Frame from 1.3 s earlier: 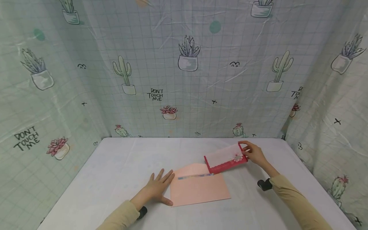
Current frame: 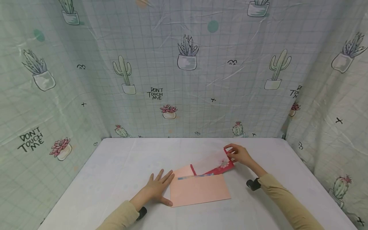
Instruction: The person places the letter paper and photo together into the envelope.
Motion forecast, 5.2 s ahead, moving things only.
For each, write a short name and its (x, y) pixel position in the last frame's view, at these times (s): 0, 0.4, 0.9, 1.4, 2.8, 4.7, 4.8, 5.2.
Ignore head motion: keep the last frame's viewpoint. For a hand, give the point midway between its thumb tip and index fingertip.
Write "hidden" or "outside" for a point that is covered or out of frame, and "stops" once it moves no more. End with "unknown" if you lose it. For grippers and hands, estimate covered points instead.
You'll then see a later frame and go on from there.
red-bordered floral letter paper: (212, 164) (206, 165) (202, 168) (199, 171) (198, 177) stops
right hand: (225, 152) (219, 153) (214, 156) (211, 159) (211, 166) (211, 174) (211, 174) (207, 175)

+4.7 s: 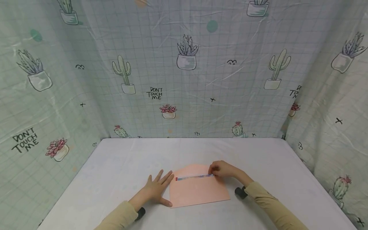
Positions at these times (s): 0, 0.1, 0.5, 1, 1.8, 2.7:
red-bordered floral letter paper: (196, 177) (196, 177) (195, 177) (194, 177) (187, 178) (186, 178)
right hand: (211, 174) (211, 174) (207, 175) (201, 178) (191, 182) (192, 183)

